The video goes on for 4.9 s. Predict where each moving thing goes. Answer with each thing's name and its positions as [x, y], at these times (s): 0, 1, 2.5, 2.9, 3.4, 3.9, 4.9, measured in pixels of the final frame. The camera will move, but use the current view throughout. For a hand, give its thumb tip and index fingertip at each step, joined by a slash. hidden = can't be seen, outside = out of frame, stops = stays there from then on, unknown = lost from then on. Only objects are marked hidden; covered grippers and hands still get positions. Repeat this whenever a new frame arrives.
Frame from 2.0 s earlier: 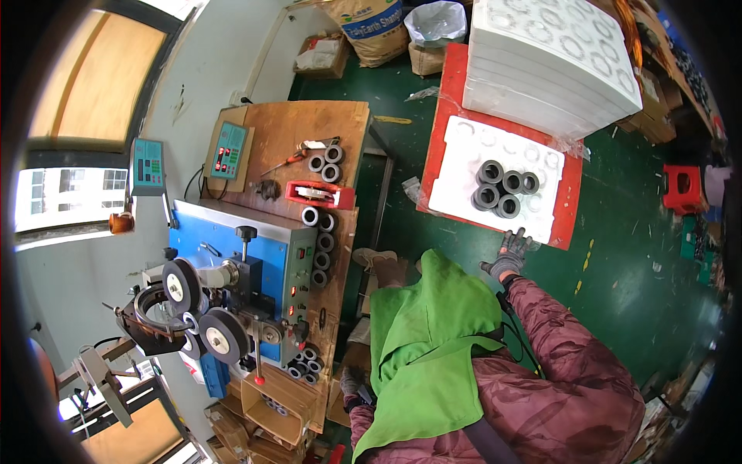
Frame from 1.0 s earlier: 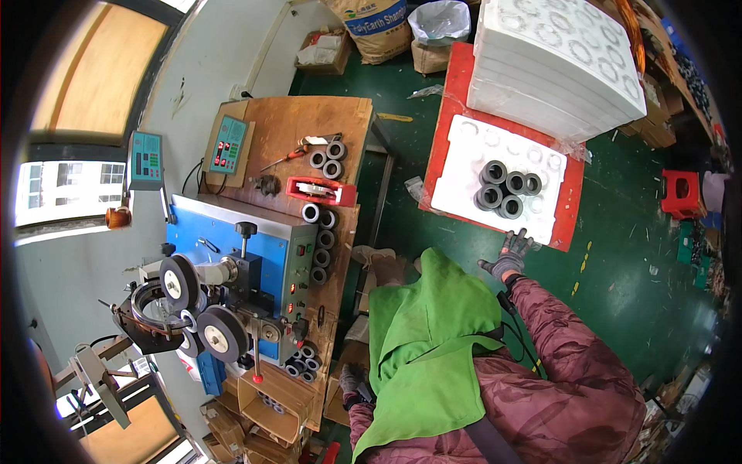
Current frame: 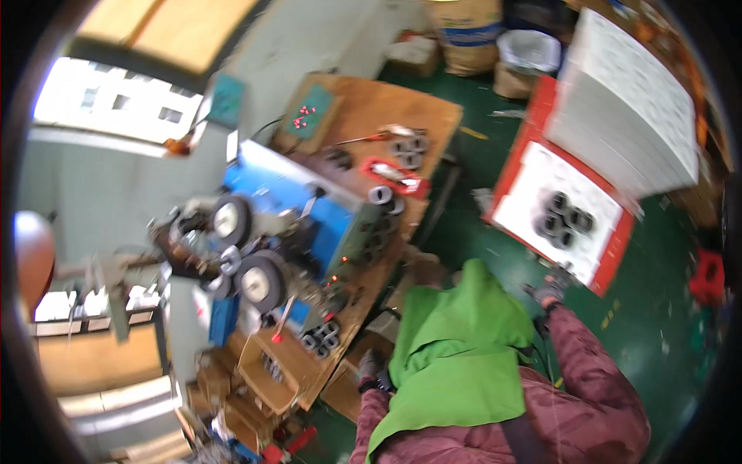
left hand: [402, 347]/[394, 343] [401, 342]/[406, 341] [405, 347]/[406, 347] [396, 347]/[401, 344] [405, 347]/[405, 348] [403, 350]/[407, 350] [396, 378]/[401, 378]
right hand: [543, 292]/[572, 277] [560, 283]/[568, 268] [574, 291]/[569, 275] [567, 283]/[568, 276] [571, 282]/[569, 278] [571, 284]/[572, 278] [562, 280]/[569, 273]

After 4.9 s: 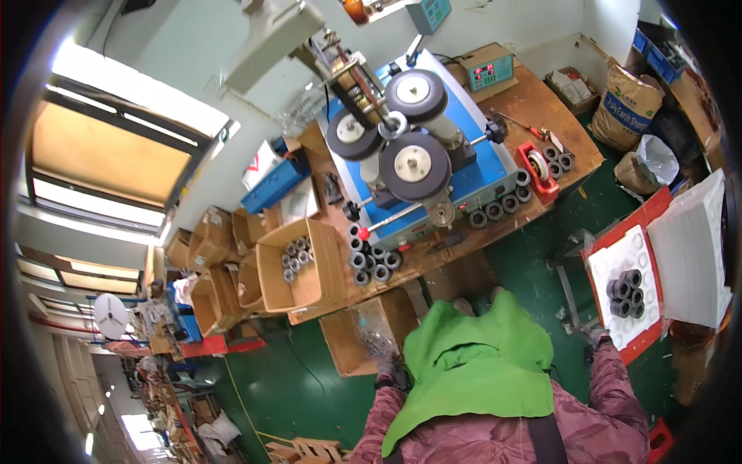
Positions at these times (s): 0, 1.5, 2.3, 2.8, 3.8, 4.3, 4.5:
tape-wrapped grey ring core: [393, 124] [393, 124] [393, 124] [393, 124] [393, 124] [403, 134] [402, 138]
black roller wheel on swing arm with red-knob lever: [414, 165] [414, 165] [414, 165] [423, 170] [387, 224] stops
small black snips: hidden [573, 252] [585, 232] hidden hidden hidden hidden
left hand: [395, 346]/[398, 349] [424, 243]/[436, 240] [403, 253]/[418, 247] [393, 235]/[383, 223] [404, 158]/[406, 151] [397, 136]/[403, 134] [398, 135]/[402, 132]
right hand: [584, 336]/[589, 334] [589, 263]/[595, 256] [580, 245]/[584, 235] [449, 136]/[446, 142] [411, 140]/[414, 152] [392, 119]/[394, 113] [390, 121]/[394, 115]

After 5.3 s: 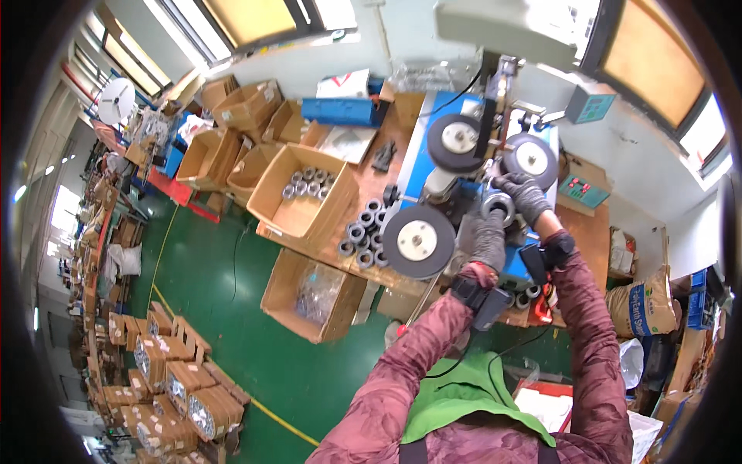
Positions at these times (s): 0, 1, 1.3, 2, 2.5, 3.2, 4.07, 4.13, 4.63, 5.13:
tape-wrapped grey ring core: [499, 209] [411, 266] [398, 274] stops
dark grey ring core: hidden [508, 443] [508, 443] [506, 451] [486, 243] [486, 178] [491, 175] stops
black roller wheel on swing arm with red-knob lever: [417, 240] [417, 240] [417, 240] [417, 240] [417, 240] [417, 240] [417, 240] [417, 240] [442, 224] [472, 222]
left hand: [498, 213]/[499, 212] [382, 284]/[382, 280] [380, 271]/[379, 268] [362, 267]/[360, 264] [325, 283]/[325, 278] [348, 206]/[354, 197] [426, 178]/[436, 179] [378, 184]/[387, 182] [383, 265]/[387, 273] [398, 231]/[397, 237]
right hand: [493, 182]/[492, 187] [483, 405]/[478, 404] [491, 456]/outside [502, 438]/[512, 440] [476, 260]/[490, 233] [482, 195]/[498, 162] [507, 193]/[498, 171] [507, 193]/[498, 170] [504, 192]/[495, 172] [510, 195]/[509, 167]

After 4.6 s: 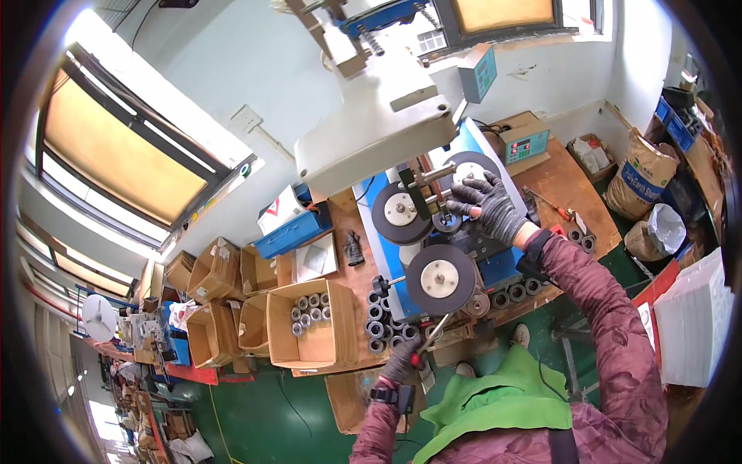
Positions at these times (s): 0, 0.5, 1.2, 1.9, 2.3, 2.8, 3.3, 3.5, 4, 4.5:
black roller wheel on swing arm with red-knob lever: [439, 278] [462, 257] stops
small black snips: hidden [475, 196] [586, 208] hidden hidden [491, 290] [518, 282] [517, 279] hidden hidden
left hand: [416, 338]/[424, 342] [410, 302]/[412, 307] [400, 294]/[398, 288] [371, 324]/[360, 314] [413, 295]/[410, 281] [461, 291]/[460, 278] [445, 243]/[442, 235] [446, 243]/[444, 229] [435, 225]/[429, 215] [468, 274]/[455, 267]
right hand: [470, 217]/[452, 207] [476, 216]/[460, 196] [580, 223]/[578, 209] [442, 102]/[442, 101] [455, 229]/[458, 226] [488, 307]/[485, 296] [514, 296]/[512, 291] [515, 292]/[514, 287] [446, 195]/[446, 198] [444, 193]/[442, 189]

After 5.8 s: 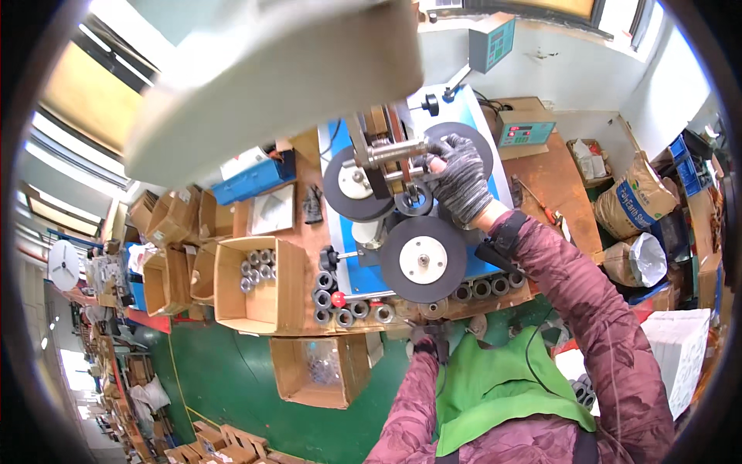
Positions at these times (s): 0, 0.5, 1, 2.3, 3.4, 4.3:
left hand: [435, 325]/[429, 322] [358, 407]/[357, 404] [303, 381]/[301, 375] unknown
right hand: [428, 169]/[428, 164] [414, 174]/[413, 167] [418, 175]/[421, 170] [426, 171]/[430, 162] [433, 174]/[435, 169] [460, 379]/[458, 370]

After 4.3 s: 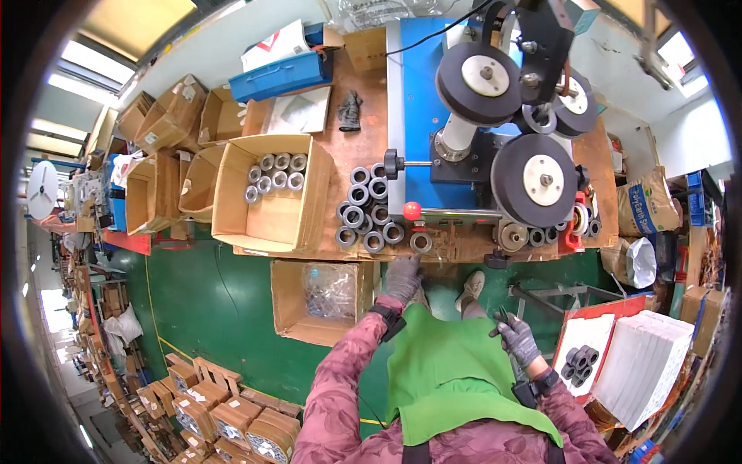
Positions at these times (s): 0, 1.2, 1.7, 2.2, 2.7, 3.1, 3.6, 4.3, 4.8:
tape-wrapped grey ring core: [421, 242] [358, 370] [280, 380] [254, 355] [249, 376] [282, 355] [286, 360] [342, 343] [456, 308]
small black snips: [503, 319] hidden [250, 384] [244, 356] [312, 275] [283, 355] [388, 313] [499, 253] [478, 245]
strip of clear plastic film: hidden [412, 360] [329, 360] [274, 354] [271, 344] [295, 337] [307, 327] hidden hidden
left hand: [428, 275]/[423, 262] [364, 372]/[346, 343] [288, 381]/[275, 355] [258, 355]/[263, 343] [254, 372]/[251, 370] [284, 354]/[287, 348] [286, 360]/[290, 355] [338, 341]/[340, 337] [455, 313]/[449, 302]
right hand: [501, 326]/[496, 316] [402, 405]/[389, 407] [278, 353]/[285, 359] [259, 338]/[262, 338] [328, 252]/[330, 260] [306, 338]/[315, 345] [319, 328]/[324, 337] [485, 258]/[491, 248] [568, 246]/[574, 241]

